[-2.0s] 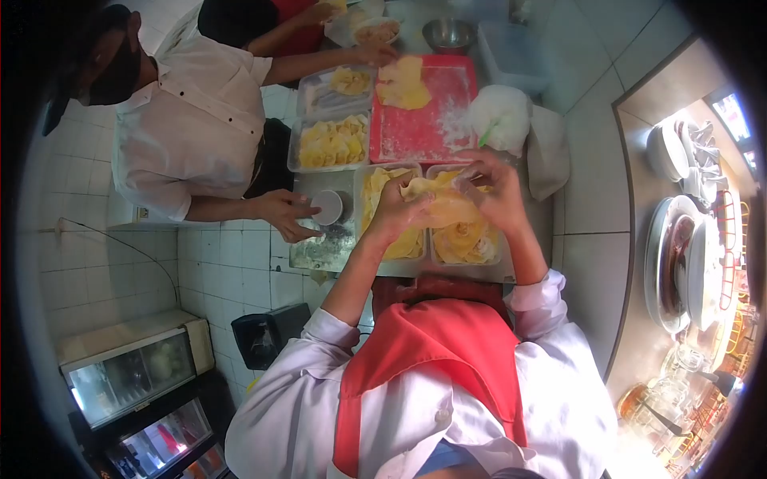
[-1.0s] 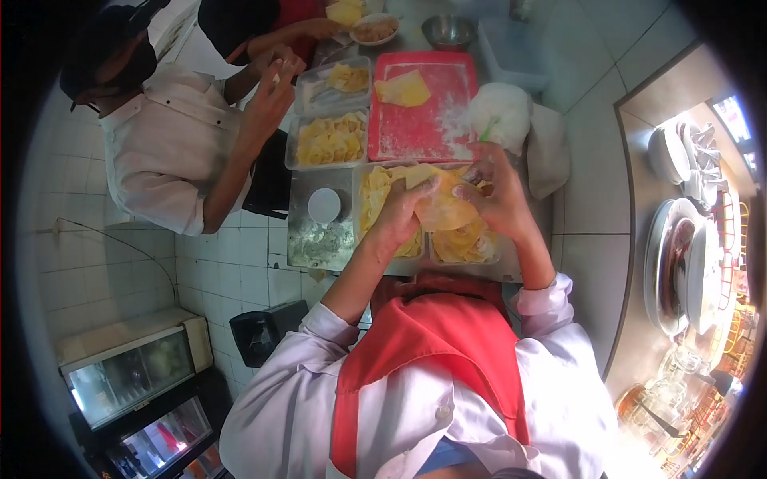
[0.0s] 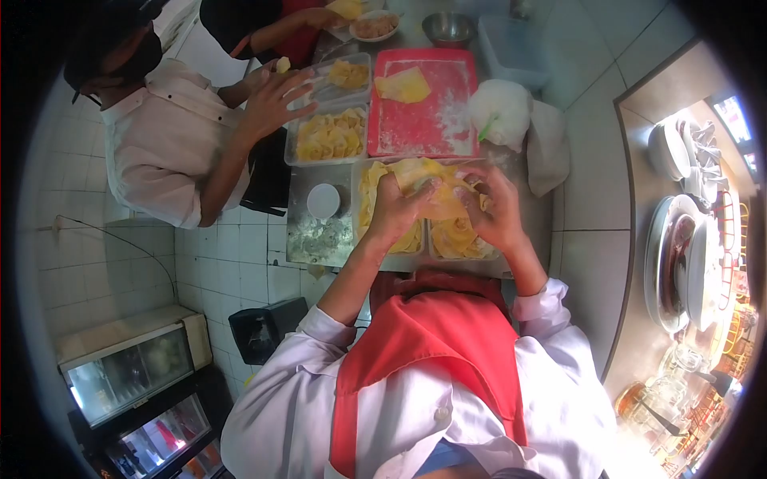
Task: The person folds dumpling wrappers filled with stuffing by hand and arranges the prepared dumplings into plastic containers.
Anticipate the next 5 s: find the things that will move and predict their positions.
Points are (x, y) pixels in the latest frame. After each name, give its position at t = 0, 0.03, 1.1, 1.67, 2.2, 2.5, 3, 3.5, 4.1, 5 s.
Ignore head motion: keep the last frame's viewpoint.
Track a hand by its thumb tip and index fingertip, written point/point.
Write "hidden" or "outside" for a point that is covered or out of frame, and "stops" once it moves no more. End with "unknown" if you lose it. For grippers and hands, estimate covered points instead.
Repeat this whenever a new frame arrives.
green plastic spoon: (487, 127) (487, 127) (487, 127) (487, 127) (487, 127) (487, 127) (506, 121) (521, 155) (490, 224) (478, 172)
yellow filled dumpling wrapper: (429, 183) (429, 184) (444, 213) (457, 241) hidden hidden hidden hidden hidden hidden
left hand: (438, 180)/(440, 171) (438, 180)/(439, 171) (454, 222)/(454, 199) (456, 247)/(445, 223) (465, 248)/(460, 236) (458, 244)/(454, 237) (452, 240)/(449, 235) (450, 229)/(447, 231) (441, 215)/(444, 214) (445, 216)/(445, 217)
right hand: (460, 192)/(456, 160) (463, 191)/(458, 162) (462, 205)/(468, 173) (467, 230)/(467, 217) (467, 230)/(466, 214) (473, 156)/(494, 142) (517, 119)/(521, 119) (538, 161)/(544, 168) (506, 223)/(514, 223) (496, 171)/(501, 168)

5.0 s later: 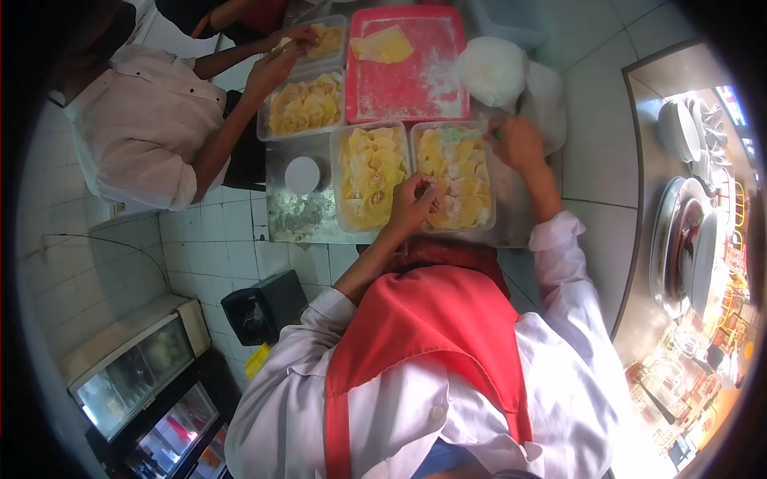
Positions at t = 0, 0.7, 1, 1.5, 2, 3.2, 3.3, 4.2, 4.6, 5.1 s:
green plastic spoon: (470, 135) (499, 76) (510, 81) (468, 117) (396, 173) (510, 84) (501, 85) (388, 128) (386, 135) (510, 71)
left hand: (435, 184)/(434, 184) (436, 184)/(436, 183) (435, 184)/(434, 182) (348, 180)/(349, 182) (332, 192)/(332, 189) stops
right hand: (489, 134)/(496, 130) (516, 76)/(522, 75) (522, 85)/(532, 86) (496, 121)/(500, 120) (412, 164)/(421, 160) (525, 92)/(537, 95) (514, 99)/(524, 101) (398, 123)/(404, 116) (399, 130)/(405, 121) (527, 78)/(538, 78)

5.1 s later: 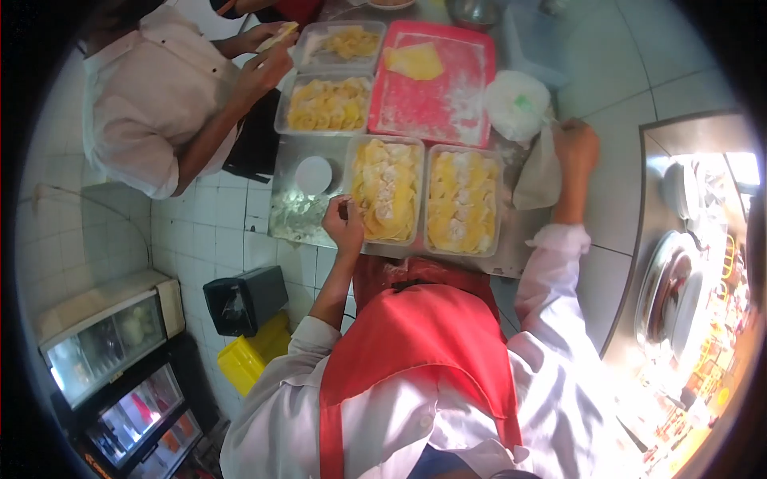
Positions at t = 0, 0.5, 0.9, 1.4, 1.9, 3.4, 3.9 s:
green plastic spoon: (537, 110) (529, 119) (416, 149) (490, 121) (531, 121) stops
clear plastic container of dumplings: (463, 201) (463, 201) (463, 201) (463, 201) (466, 203) (503, 254) (504, 240)
clear plastic container of dumplings: (386, 192) (386, 192) (386, 192) (386, 192) (386, 192) (417, 219) (406, 206)
left hand: (351, 197)/(351, 196) (352, 196)/(351, 196) (351, 197)/(350, 197) (349, 195)/(344, 187) (353, 193)/(350, 188) (456, 209)/(463, 212) (371, 205)/(365, 187)
right hand: (552, 120)/(562, 121) (547, 132)/(556, 137) (427, 145)/(437, 140) (506, 130)/(512, 129) (498, 174)/(505, 168) (479, 284)/(470, 273) (514, 285)/(539, 286)

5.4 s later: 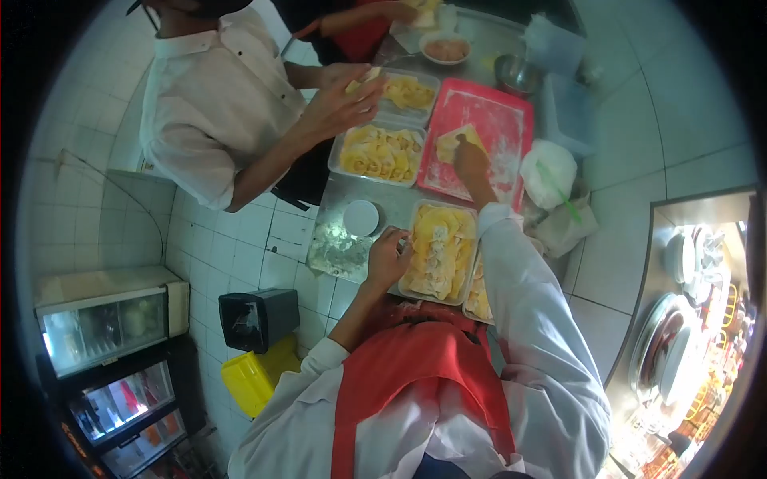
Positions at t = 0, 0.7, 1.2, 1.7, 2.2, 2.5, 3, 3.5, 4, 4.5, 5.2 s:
yellow filled dumpling wrapper: (455, 146) (379, 217) (335, 254) (390, 235) (393, 222) (397, 216) (406, 229) (426, 231) (431, 232) (427, 225) hidden
left hand: (407, 239)/(407, 229) (372, 216)/(374, 208) (333, 259)/(331, 254) (375, 223)/(396, 215) (411, 223)/(413, 219) (408, 218)/(413, 218) (409, 228)/(410, 227) (427, 253)/(429, 237) (435, 248)/(425, 223) (418, 252)/(413, 230) (435, 165)/(434, 166)
right hand: (454, 150)/(456, 133) (383, 225)/(383, 204) (361, 226)/(359, 209) (400, 231)/(400, 188) (421, 241)/(413, 207) (428, 226)/(432, 193) (430, 241)/(423, 212) (438, 239)/(449, 208) (447, 226)/(454, 213) (442, 217)/(442, 203) (416, 229)/(419, 207)

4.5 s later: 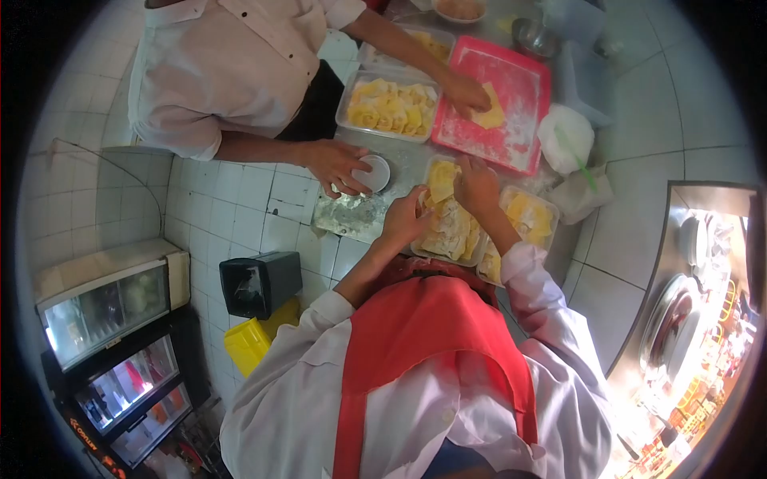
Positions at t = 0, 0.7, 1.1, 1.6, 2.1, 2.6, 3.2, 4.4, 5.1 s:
yellow filled dumpling wrapper: hidden hidden (477, 99) (491, 161) (465, 173) (465, 169) (464, 170) (454, 180) (437, 198)
left hand: (432, 209)/(427, 186) (452, 119)/(451, 120) (481, 102)/(469, 102) (510, 155)/(516, 142) (481, 167)/(488, 158) (495, 182)/(499, 176) (493, 184)/(497, 174) (465, 194)/(467, 183) (432, 222)/(422, 193)
right hand: (458, 173)/(459, 159) (432, 184)/(436, 162) (514, 216)/(535, 204) (542, 167)/(564, 141) (502, 174)/(516, 136) (498, 193)/(501, 163) (500, 194)/(507, 159) (483, 190)/(509, 146) (455, 181)/(457, 165)

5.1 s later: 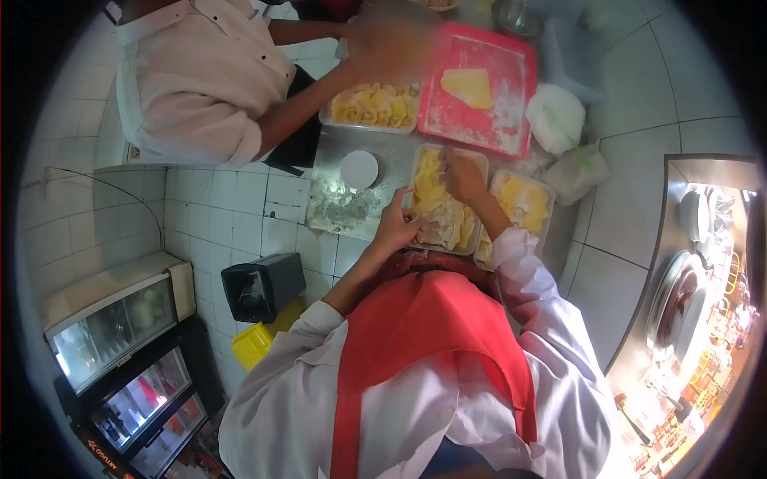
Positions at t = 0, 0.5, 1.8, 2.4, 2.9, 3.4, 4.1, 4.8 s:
yellow filled dumpling wrapper: (467, 87) (467, 87) (467, 87) (493, 79) (493, 144) (469, 165) (467, 167) (463, 164)
left hand: (423, 213)/(412, 185) (392, 196)/(383, 179) (478, 88)/(466, 88) (485, 78)/(479, 72) (497, 157)/(502, 136) (470, 165)/(475, 167) (477, 173)/(481, 166) (474, 166)/(478, 157)
right hand: (444, 170)/(445, 153) (388, 183)/(381, 163) (543, 204)/(553, 193) (530, 189)/(545, 172) (511, 154)/(542, 112) (488, 173)/(502, 135) (487, 186)/(501, 153) (505, 185)/(503, 167)

